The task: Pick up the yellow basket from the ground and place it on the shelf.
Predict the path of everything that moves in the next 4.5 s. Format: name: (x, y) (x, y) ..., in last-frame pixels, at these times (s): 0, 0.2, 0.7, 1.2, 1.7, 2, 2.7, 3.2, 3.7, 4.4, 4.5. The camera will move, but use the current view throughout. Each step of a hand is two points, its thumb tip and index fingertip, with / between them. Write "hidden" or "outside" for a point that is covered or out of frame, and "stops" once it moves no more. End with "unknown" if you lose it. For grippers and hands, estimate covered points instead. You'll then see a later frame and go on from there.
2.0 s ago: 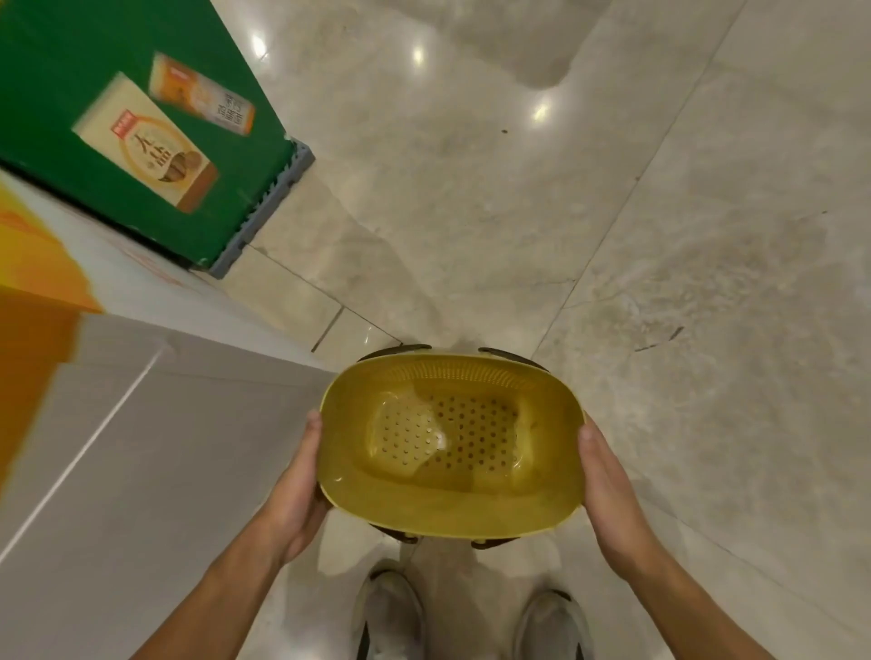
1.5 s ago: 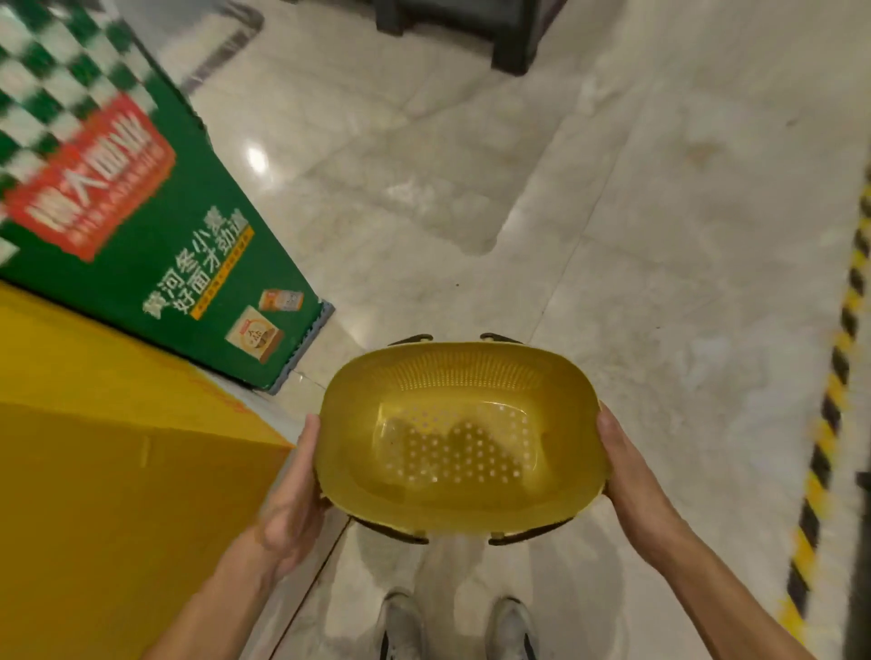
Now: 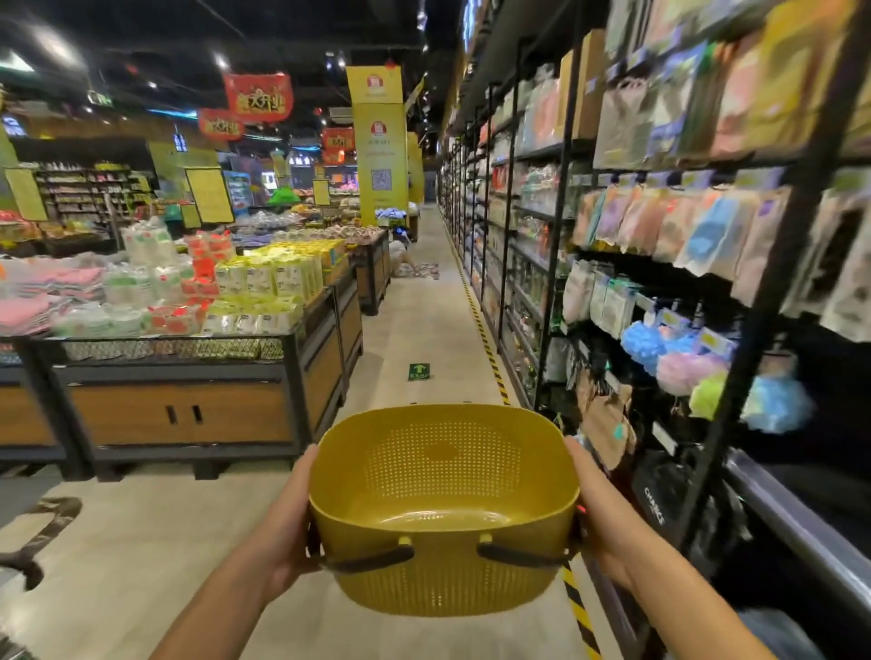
yellow basket with gray handles: (444, 504) (485, 488) (593, 516) outside hidden hidden hidden hidden hidden hidden hidden
left hand: (329, 439)/(353, 465) (380, 410)/(395, 437) (514, 398)/(527, 429) outside unknown
right hand: (558, 430)/(534, 446) (602, 426)/(581, 443) (778, 530)/(748, 529) unknown

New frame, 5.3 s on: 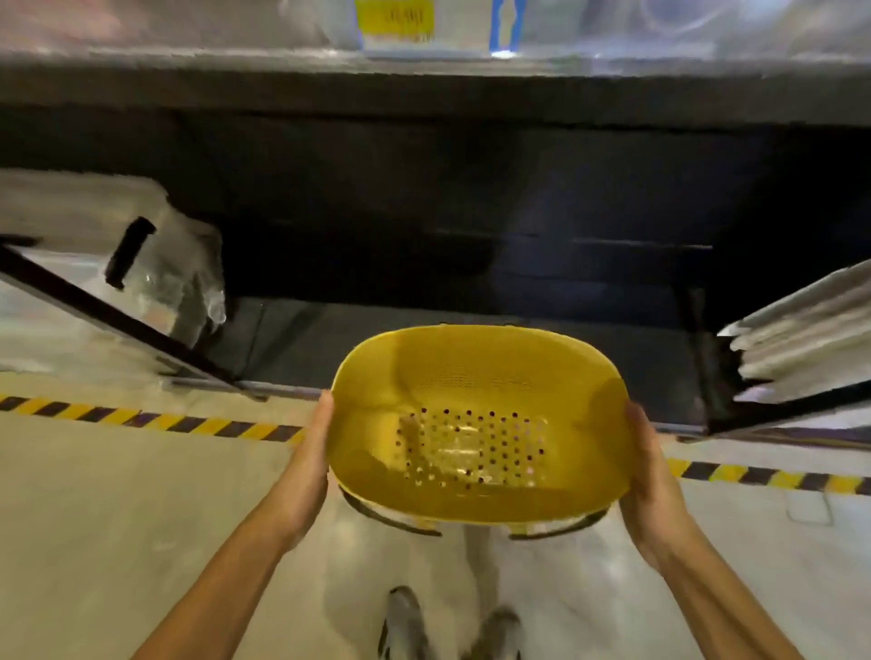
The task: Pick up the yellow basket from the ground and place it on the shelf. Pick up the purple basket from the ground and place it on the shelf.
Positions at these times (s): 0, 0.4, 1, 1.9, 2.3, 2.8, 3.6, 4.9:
yellow basket with gray handles: (480, 425) (464, 449) (452, 454) (498, 478) (498, 478) hidden hidden hidden
left hand: (333, 391)/(356, 380) (371, 424)/(391, 424) (374, 435)/(392, 432) (484, 417)/(463, 372) unknown
right hand: (627, 399)/(592, 395) (556, 439)/(539, 437) (523, 440)/(513, 441) (650, 396)/(650, 352) unknown

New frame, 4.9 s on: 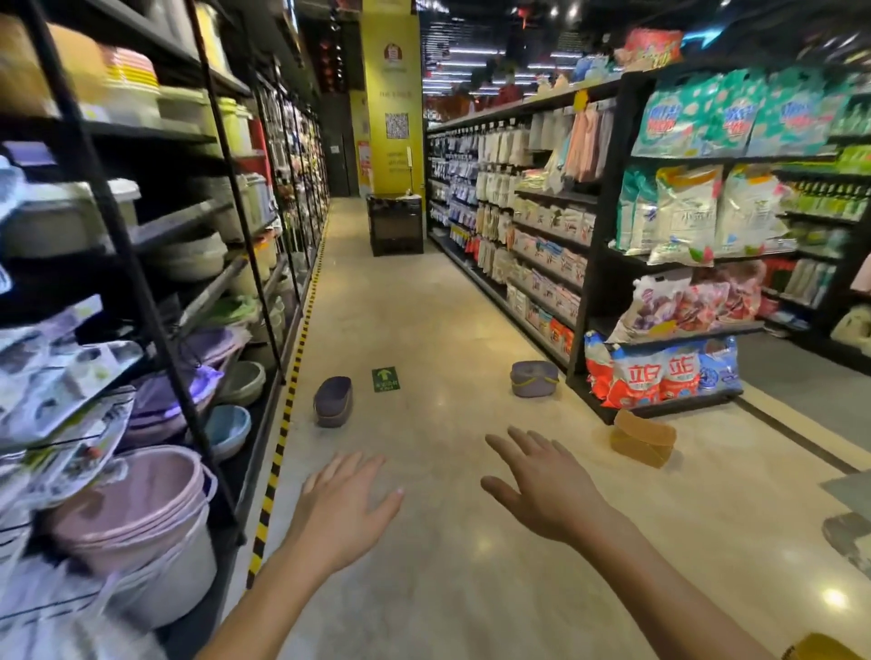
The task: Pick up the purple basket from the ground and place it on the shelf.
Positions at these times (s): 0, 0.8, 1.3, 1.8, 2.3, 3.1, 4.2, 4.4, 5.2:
left hand: (398, 483)/(385, 450) (407, 298)/(393, 291) (346, 264)/(335, 259) (338, 253)/(327, 251) (334, 246)/(324, 248) (296, 249)/(290, 257) (315, 351)/(309, 358) (318, 373)/(313, 381) (317, 393)/(318, 404)
right hand: (482, 474)/(487, 432) (453, 278)/(449, 277) (383, 263)/(387, 253) (366, 250)/(367, 242) (358, 246)/(355, 241) (317, 244)/(314, 243) (328, 320)/(325, 325) (332, 345)/(330, 351) (329, 367)/(327, 376)

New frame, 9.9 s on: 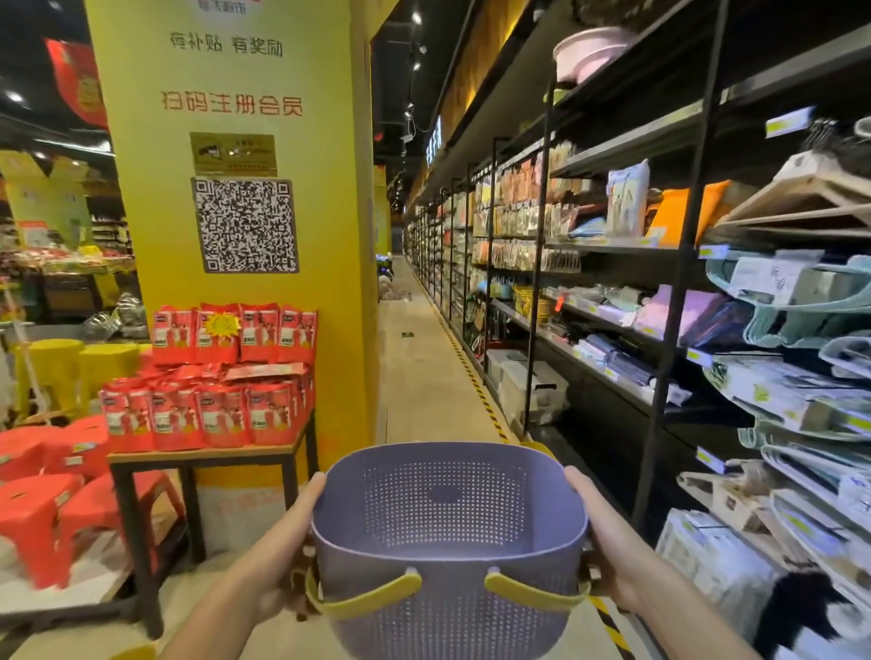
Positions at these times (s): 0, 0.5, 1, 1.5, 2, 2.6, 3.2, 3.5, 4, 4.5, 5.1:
purple basket with yellow handles: (450, 547) (455, 453) (452, 401) (430, 360) (447, 342) (458, 324) (489, 316) (508, 316) (524, 317) (534, 325) (542, 388)
left hand: (327, 479)/(350, 516) (368, 406)/(375, 431) (386, 367)/(396, 388) (383, 335)/(391, 351) (409, 322)/(416, 337) (433, 309)/(438, 320) (476, 304)/(480, 314) (495, 303)/(499, 313) (521, 306)/(523, 317) (535, 314)/(538, 324) (539, 375)/(542, 382)
right hand: (559, 467)/(540, 504) (522, 402)/(512, 427) (498, 364)/(491, 383) (472, 335)/(463, 350) (481, 321)/(475, 333) (488, 312)/(479, 318) (518, 310)/(513, 316) (536, 312)/(532, 318) (550, 315)/(547, 323) (556, 325)/(554, 332) (560, 391)/(560, 402)

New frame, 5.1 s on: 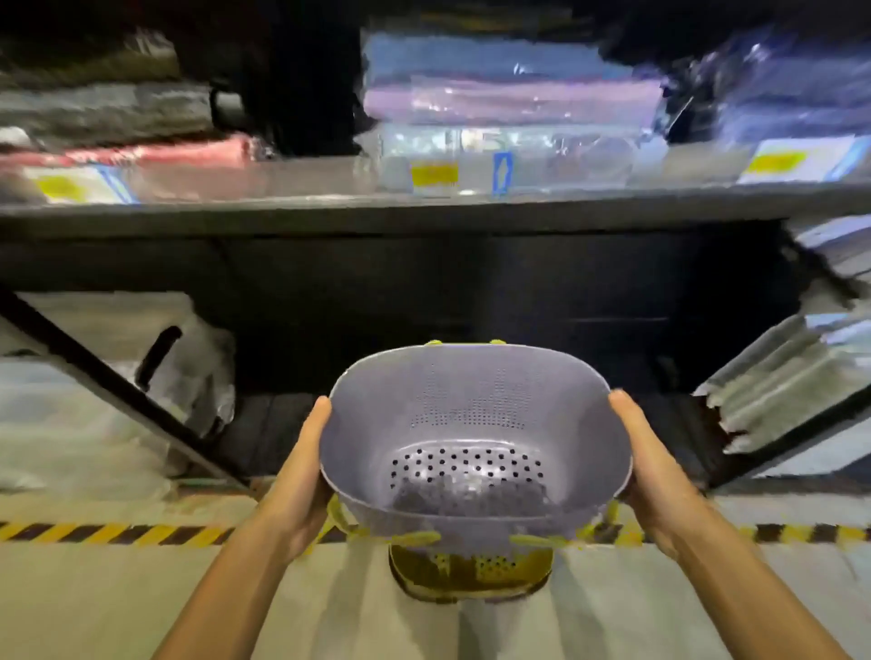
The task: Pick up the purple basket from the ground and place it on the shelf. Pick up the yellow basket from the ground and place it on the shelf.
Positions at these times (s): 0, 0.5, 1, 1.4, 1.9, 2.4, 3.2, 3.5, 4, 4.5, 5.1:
purple basket with yellow handles: (475, 446) (474, 517) (474, 526) (473, 532) (501, 539) (501, 539) hidden hidden hidden hidden hidden
left hand: (334, 401)/(383, 414) (382, 494)/(413, 495) (386, 505)/(416, 505) (392, 503)/(403, 506) (511, 475)/(484, 431) unknown
right hand: (607, 389)/(564, 410) (553, 485)/(531, 489) (553, 502)/(529, 511) (556, 500)/(536, 511) (691, 451)/(677, 409) unknown

